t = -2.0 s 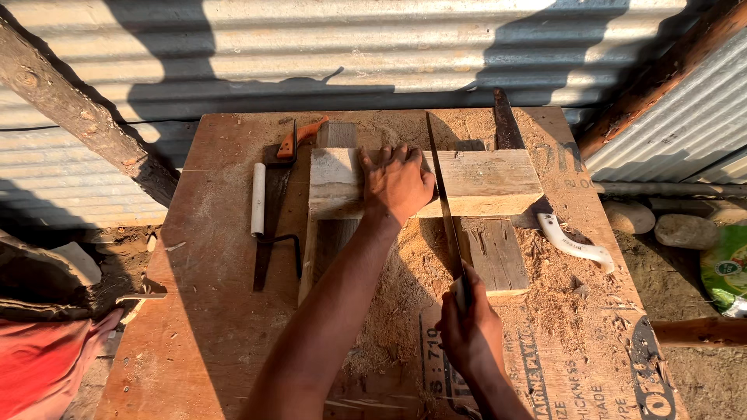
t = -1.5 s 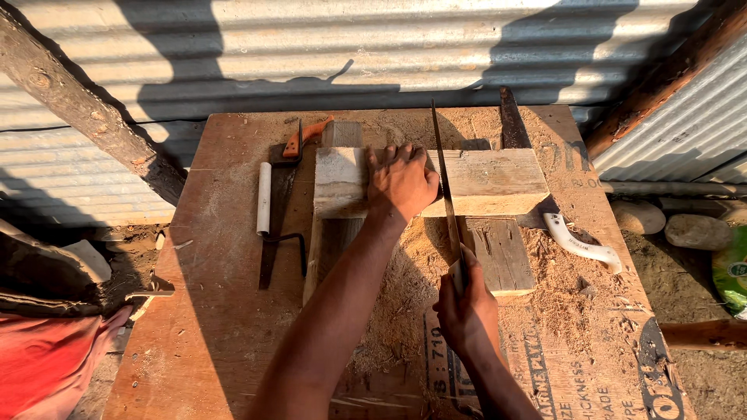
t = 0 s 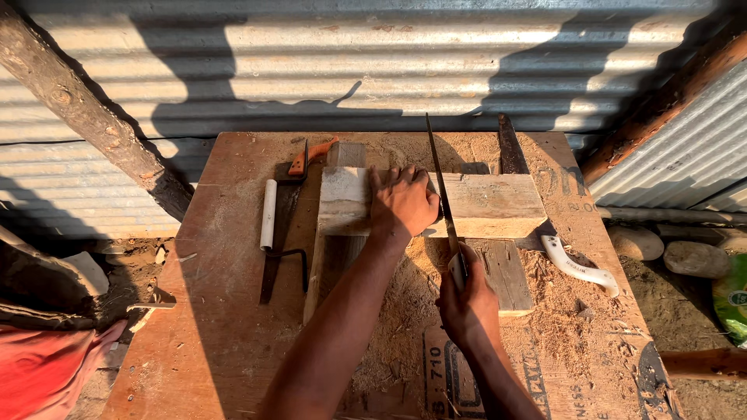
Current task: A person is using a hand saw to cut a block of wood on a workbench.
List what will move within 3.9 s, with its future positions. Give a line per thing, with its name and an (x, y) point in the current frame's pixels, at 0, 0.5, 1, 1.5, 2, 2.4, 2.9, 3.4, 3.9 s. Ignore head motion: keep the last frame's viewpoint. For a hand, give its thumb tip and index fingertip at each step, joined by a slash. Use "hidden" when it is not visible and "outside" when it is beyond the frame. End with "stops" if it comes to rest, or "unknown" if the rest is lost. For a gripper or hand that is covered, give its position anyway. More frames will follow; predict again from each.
hand saw with black and grey handle: (447, 211) (451, 228) (451, 228) (450, 221) (450, 219) (450, 226) (449, 224) (453, 229) (450, 218)
left hand: (428, 194)/(422, 177) (428, 193)/(422, 179) (428, 193)/(423, 178) (428, 193)/(423, 178) (428, 194)/(422, 178) (428, 193)/(425, 172) (427, 194)/(424, 172) (405, 190)/(394, 164) (406, 189)/(395, 165)
right hand: (447, 272)/(461, 247) (452, 299)/(468, 258) (450, 295)/(467, 259) (454, 281)/(465, 254) (452, 278)/(465, 249) (452, 293)/(467, 261) (448, 290)/(464, 259) (453, 301)/(468, 266) (449, 283)/(462, 251)

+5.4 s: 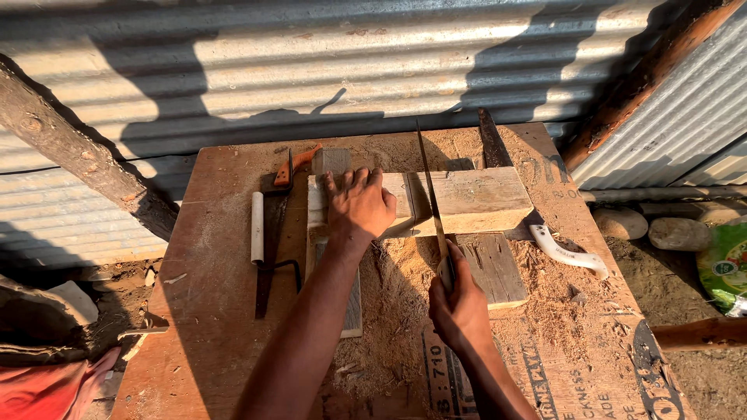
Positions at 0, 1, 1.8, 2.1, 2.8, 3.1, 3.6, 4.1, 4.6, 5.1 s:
hand saw with black and grey handle: (437, 215) (433, 203) (441, 230) (439, 216) (444, 237) (439, 228) (440, 223) (441, 230) (440, 222) (439, 219)
left hand: (386, 191)/(378, 171) (386, 192)/(377, 180) (402, 191)/(399, 172) (383, 187)/(374, 167) (384, 188)/(378, 178) stops
right hand: (441, 282)/(449, 242) (435, 268)/(445, 241) (443, 303)/(453, 272) (445, 280)/(452, 256) (446, 304)/(461, 280) (447, 293)/(450, 265) (448, 296)/(454, 269) (446, 300)/(454, 270) (448, 293)/(456, 265) (447, 291)/(454, 271)

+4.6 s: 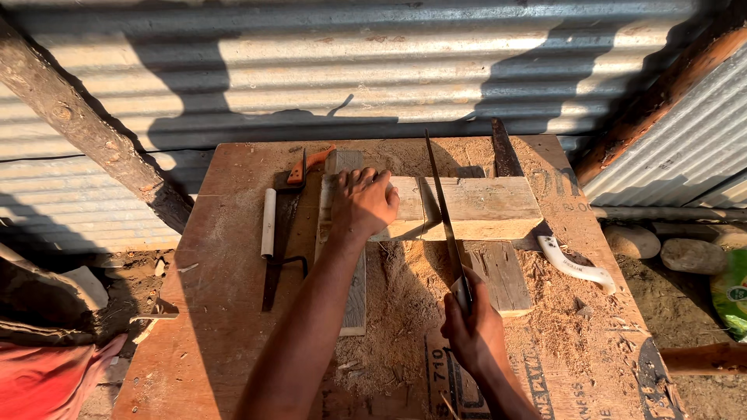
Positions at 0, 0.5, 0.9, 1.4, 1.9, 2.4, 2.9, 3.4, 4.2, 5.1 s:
right hand: (451, 297)/(461, 270) (450, 295)/(458, 276) (452, 286)/(462, 270) (451, 276)/(460, 253) (455, 285)/(464, 265) (450, 279)/(460, 257) (456, 311)/(467, 291) (454, 296)/(471, 273) (452, 307)/(462, 285) (450, 299)/(462, 269)

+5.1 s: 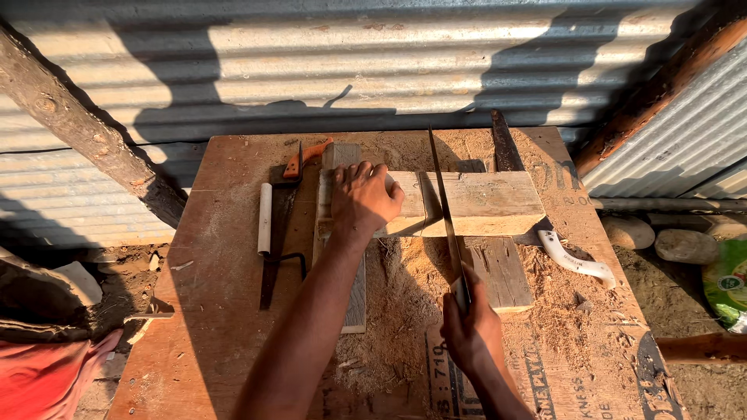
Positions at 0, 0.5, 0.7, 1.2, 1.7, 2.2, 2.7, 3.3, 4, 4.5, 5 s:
hand saw with black and grey handle: (449, 226) (449, 233) (449, 227) (447, 224) (452, 240) (451, 233) (455, 243) (449, 228) stops
left hand: (397, 188)/(382, 177) (396, 187)/(382, 177) (396, 185)/(382, 176) (395, 185)/(380, 174) (395, 182)/(380, 171) (408, 192)/(394, 168) stops
right hand: (451, 298)/(462, 267) (448, 306)/(457, 281) (450, 296)/(456, 270) (449, 292)/(457, 265) (452, 319)/(460, 290) (458, 312)/(469, 268) (462, 324)/(475, 280) (452, 297)/(462, 265) (454, 306)/(466, 273) stops

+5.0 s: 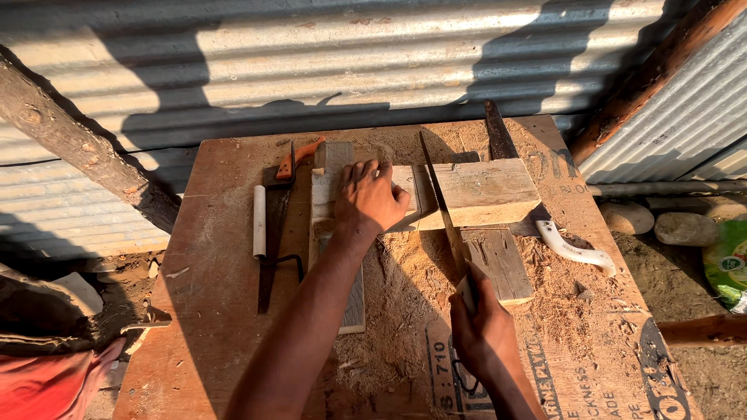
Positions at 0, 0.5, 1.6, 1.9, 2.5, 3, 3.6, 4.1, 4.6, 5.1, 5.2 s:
hand saw with black and grey handle: (447, 222) (445, 220) (443, 205) (444, 214) (445, 216) (446, 216) (441, 210) (442, 210) (442, 210) (443, 210) (446, 221)
right hand: (458, 296)/(467, 263) (452, 291)/(462, 259) (449, 266)/(459, 235) (449, 278)/(459, 248) (455, 286)/(464, 259) (456, 285)/(464, 257) (449, 271)/(455, 246) (447, 271)/(456, 249) (447, 272)/(455, 243) (447, 275)/(455, 245) (456, 294)/(460, 272)

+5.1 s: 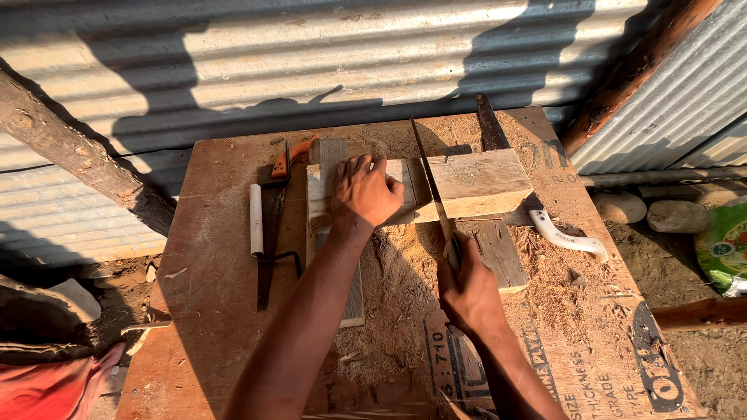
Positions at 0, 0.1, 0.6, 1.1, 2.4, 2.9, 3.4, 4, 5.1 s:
hand saw with black and grey handle: (437, 202) (440, 213) (441, 213) (442, 216) (438, 207) (449, 219) (438, 202) (448, 226) (446, 186)
left hand: (391, 182)/(380, 167) (391, 183)/(382, 165) (393, 183)/(382, 165) (394, 182)/(381, 162) (392, 182)/(382, 167) (393, 179)/(382, 168) (394, 185)/(382, 161) (422, 204)/(393, 156) (413, 206)/(415, 158)
right hand: (443, 266)/(450, 237) (452, 284)/(456, 263) (453, 286)/(457, 266) (451, 289)/(457, 271) (448, 274)/(454, 254) (461, 294)/(471, 271) (442, 266)/(454, 238) (458, 302)/(465, 276) (450, 261)/(463, 236)

